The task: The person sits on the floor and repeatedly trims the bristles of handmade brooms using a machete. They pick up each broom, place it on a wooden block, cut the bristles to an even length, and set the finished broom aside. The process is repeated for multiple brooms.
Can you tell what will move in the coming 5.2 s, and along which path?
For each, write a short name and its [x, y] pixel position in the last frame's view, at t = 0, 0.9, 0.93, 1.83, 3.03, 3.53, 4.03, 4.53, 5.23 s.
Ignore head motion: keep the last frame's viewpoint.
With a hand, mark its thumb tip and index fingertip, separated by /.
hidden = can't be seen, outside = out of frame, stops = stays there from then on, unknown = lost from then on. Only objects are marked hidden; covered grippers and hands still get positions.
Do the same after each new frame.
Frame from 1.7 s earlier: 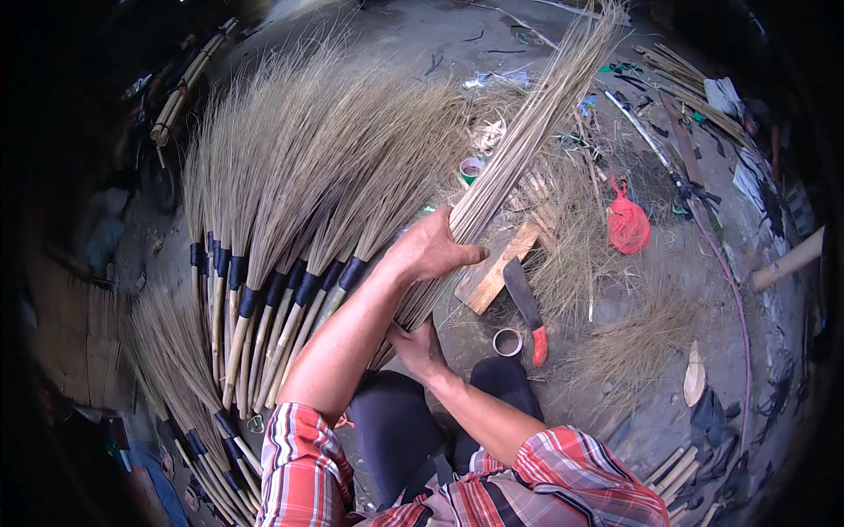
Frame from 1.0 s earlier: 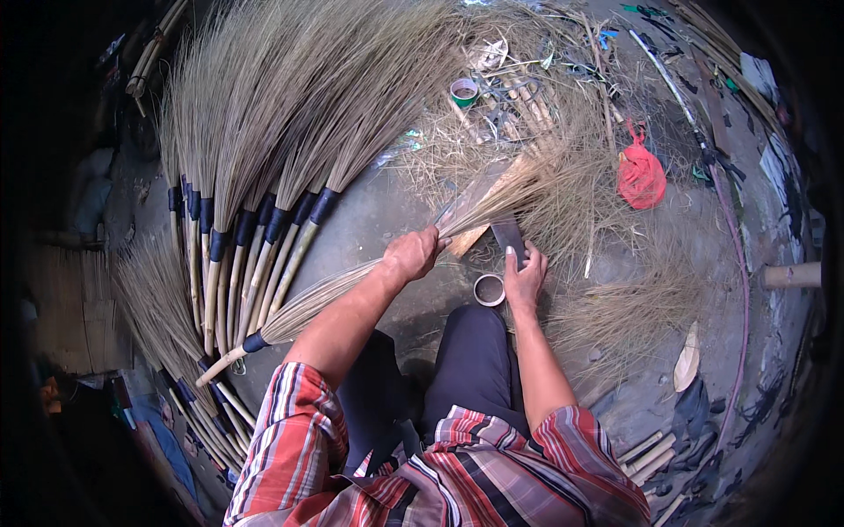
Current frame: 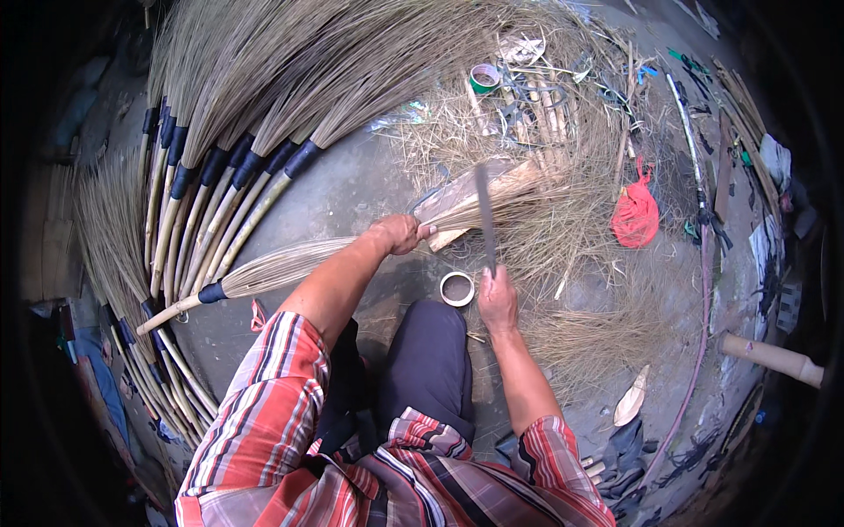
grass broom with pale yellow handle: [301, 262] [299, 274] [298, 274] [303, 281] [205, 254] [203, 128] stops
grass broom with mottled grey handle: [339, 125] [339, 125] [339, 125] [339, 125] [339, 125] [339, 125] [347, 129] [367, 172] [362, 231]
machete with red handle: [489, 240] [475, 234] [475, 236] [490, 227] [498, 257] stops
left hand: [435, 228]/[412, 237] [429, 236]/[411, 235] [428, 235]/[411, 234] [429, 236]/[414, 233] [184, 317]/[173, 312] [171, 250]/[164, 248] [279, 266]/[275, 256] [236, 350]/[225, 345] [459, 196]/[440, 171]
right hand: [486, 269]/[492, 267] [478, 262]/[485, 268] [478, 263]/[485, 268] [480, 263]/[485, 266] [515, 145]/[495, 137] [554, 324]/[569, 318] [554, 406]/[568, 404] [415, 207]/[411, 160] [305, 281]/[323, 241]

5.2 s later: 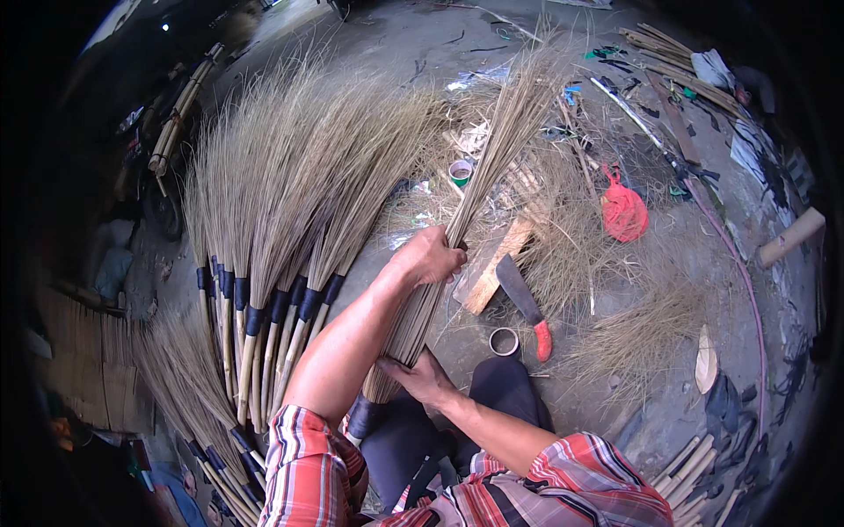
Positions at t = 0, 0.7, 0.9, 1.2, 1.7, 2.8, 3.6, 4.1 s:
grass broom with mottled grey handle: [414, 316] [370, 362] [371, 364] [370, 370] [370, 371] [375, 380] [377, 380] [371, 377]
machete with red handle: [526, 303] [524, 305] [528, 317] [550, 326] [504, 294] [525, 262] [503, 292] [509, 292]
left hand: [466, 261]/[450, 252] [467, 304]/[450, 308] [469, 302]/[453, 307] [470, 301]/[459, 309] [473, 302]/[459, 317] [473, 310]/[460, 314] [471, 310]/[460, 314] [469, 308]/[455, 309]
right hand: [383, 354]/[388, 328] [520, 305]/[540, 294] [527, 336]/[535, 327] [549, 351]/[549, 353] [518, 317]/[525, 318] [518, 301]/[522, 303] [516, 310]/[521, 315] [516, 315]/[527, 308]

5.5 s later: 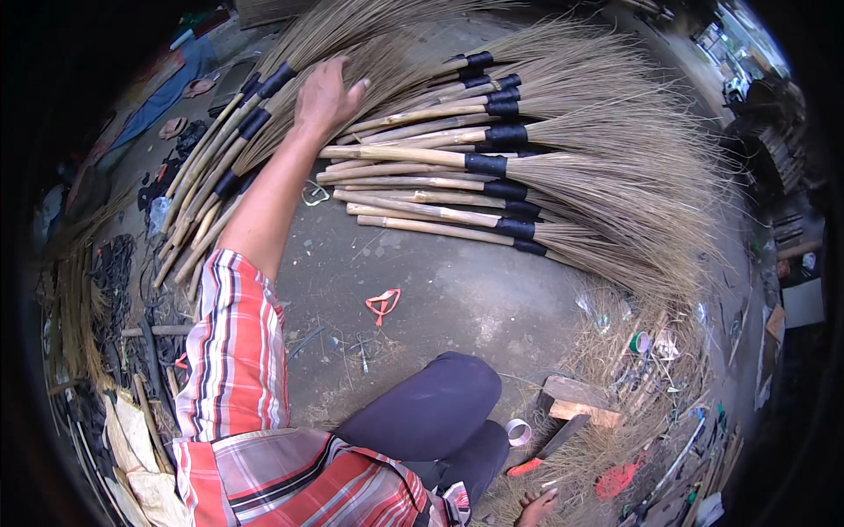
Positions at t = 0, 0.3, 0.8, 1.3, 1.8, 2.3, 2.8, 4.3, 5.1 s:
grass broom with pale yellow handle: [543, 173] [548, 173] [549, 260] [605, 404] [593, 411] [540, 369] [500, 339] [487, 338] [509, 340]
grass broom with mottled grey handle: [314, 46] [338, 69] [338, 69] [338, 69] hidden hidden hidden hidden hidden
machete with red handle: [551, 447] [551, 447] [551, 447] [551, 447] [551, 447] [551, 447] [534, 445] [560, 415] [570, 425]
left hand: [365, 92]/[347, 63] [462, 184]/[462, 149] [457, 221]/[470, 200] [511, 406]/[525, 371] [610, 411]/[608, 394] [562, 409]/[567, 397] [554, 397]/[543, 381] [545, 398]/[535, 386] [562, 410]/[558, 392]
right hand: [556, 489]/[555, 491] [492, 516]/[493, 521] [466, 525]/outside [616, 433]/[614, 395] [550, 399]/[574, 379] [590, 407]/[579, 388] [520, 452]/[521, 451] [550, 432]/[547, 433] [560, 425]/[565, 421]

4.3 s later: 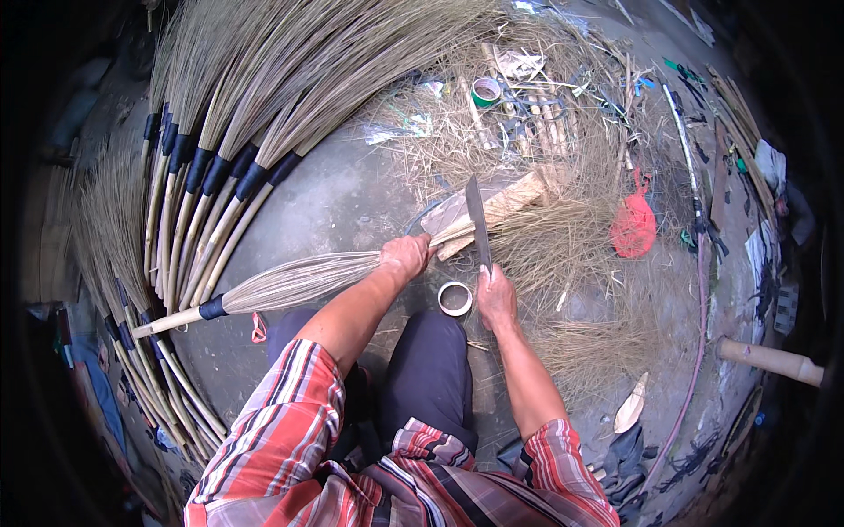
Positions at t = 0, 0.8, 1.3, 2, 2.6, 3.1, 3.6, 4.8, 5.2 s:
grass broom with pale yellow handle: [301, 279] [278, 278] [248, 296] [76, 286] [77, 304] [77, 304] [77, 304] hidden hidden
grass broom with tan handle: [314, 137] [314, 137] [314, 137] [314, 137] [313, 144] [340, 140] [360, 222] [299, 277] [294, 284]
machete with red handle: [481, 238] [491, 242] [498, 271] [498, 271] [498, 271] [498, 271] [498, 271] [497, 290] [538, 254]
left hand: [437, 247]/[422, 246] [436, 251]/[420, 238] [213, 314]/[198, 271] [100, 316]/[83, 320] [255, 255]/[248, 243] [248, 306]/[236, 302] [384, 236]/[357, 154] [436, 238]/[413, 239] [432, 243]/[408, 251]
right hand: [482, 267]/[487, 269] [461, 261]/[476, 247] [463, 212]/[448, 201] [558, 267]/[555, 266] [544, 442]/[541, 450] [445, 280]/[457, 239] [342, 234]/[356, 214] [490, 311]/[489, 313] [504, 288]/[507, 288]

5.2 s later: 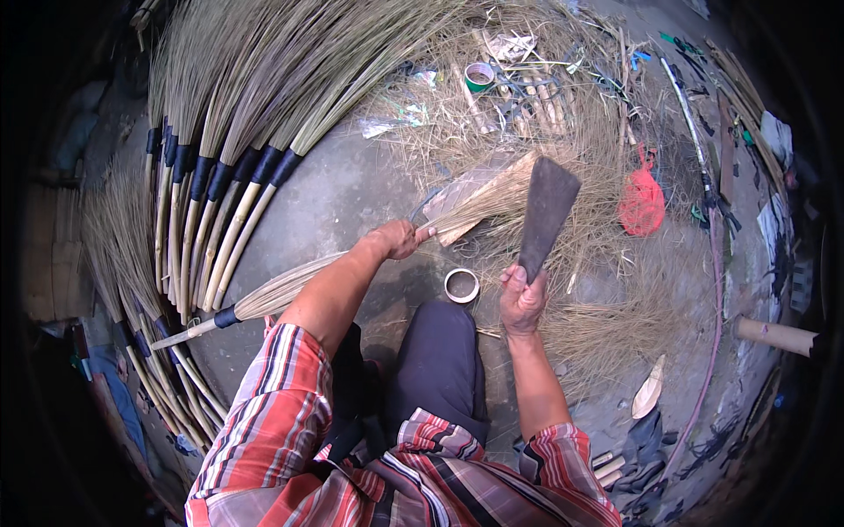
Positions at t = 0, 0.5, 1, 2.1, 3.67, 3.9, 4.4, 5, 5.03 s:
grass broom with tan handle: [301, 281] [297, 284] [300, 286] [303, 287] [110, 291] [94, 305] [98, 298] hidden hidden
machete with red handle: [541, 235] [520, 217] [483, 223] [483, 231] [502, 260] [513, 253] [509, 276] [481, 265] [474, 259]
wooden chopping block: [480, 198] [480, 198] [480, 198] [480, 198] [480, 198] [480, 198] [488, 190] [356, 245] [346, 251]
left hand: [435, 231]/[412, 240] [434, 235]/[412, 244] [434, 237]/[415, 243] [430, 240]/[415, 238] [147, 325]/[130, 318] [138, 296]/[124, 297] [455, 235]/[437, 199] [299, 276]/[296, 245] [292, 285]/[287, 255]
right hand: [509, 271]/[512, 272] [503, 254]/[504, 257] [490, 252]/[497, 257] [486, 257]/[492, 262] [525, 181]/[538, 184] [515, 271]/[545, 268] [504, 313]/[517, 309] [490, 309]/[498, 303] [485, 303]/[493, 297]

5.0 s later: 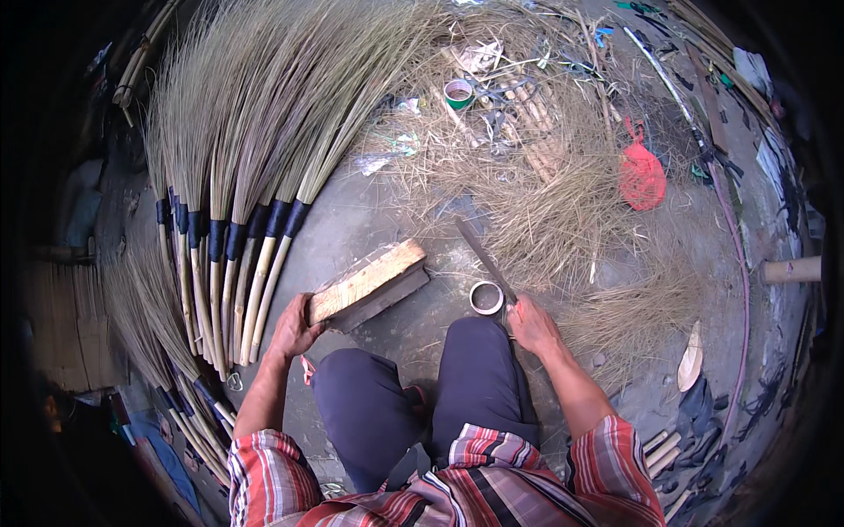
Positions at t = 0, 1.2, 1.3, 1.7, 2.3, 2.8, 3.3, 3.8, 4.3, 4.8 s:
machete with red handle: [492, 270] [468, 232] [441, 237] [501, 152] [534, 241] [563, 295] [523, 245] [441, 213] [418, 148] [482, 182]
wooden chopping block: [368, 286] [359, 311] [359, 310] [356, 311] [360, 310] [363, 309] [361, 310] [363, 269] stops
left hand: [323, 327]/[313, 299] [359, 352]/[338, 335] [359, 351]/[339, 335] [363, 351]/[342, 335] [359, 339]/[345, 334] [359, 334]/[351, 324] [360, 343]/[343, 323] [356, 305]/[339, 287] [351, 311]/[342, 290] [350, 306]/[341, 294]
right hand: [511, 310]/[518, 303] [498, 252]/[514, 263] [477, 248]/[493, 253] [519, 170]/[535, 191] [552, 262]/[562, 284] [576, 324]/[588, 333] [562, 285]/[578, 263] [476, 234]/[484, 220] [443, 156]/[451, 149] [512, 195]/[515, 186]

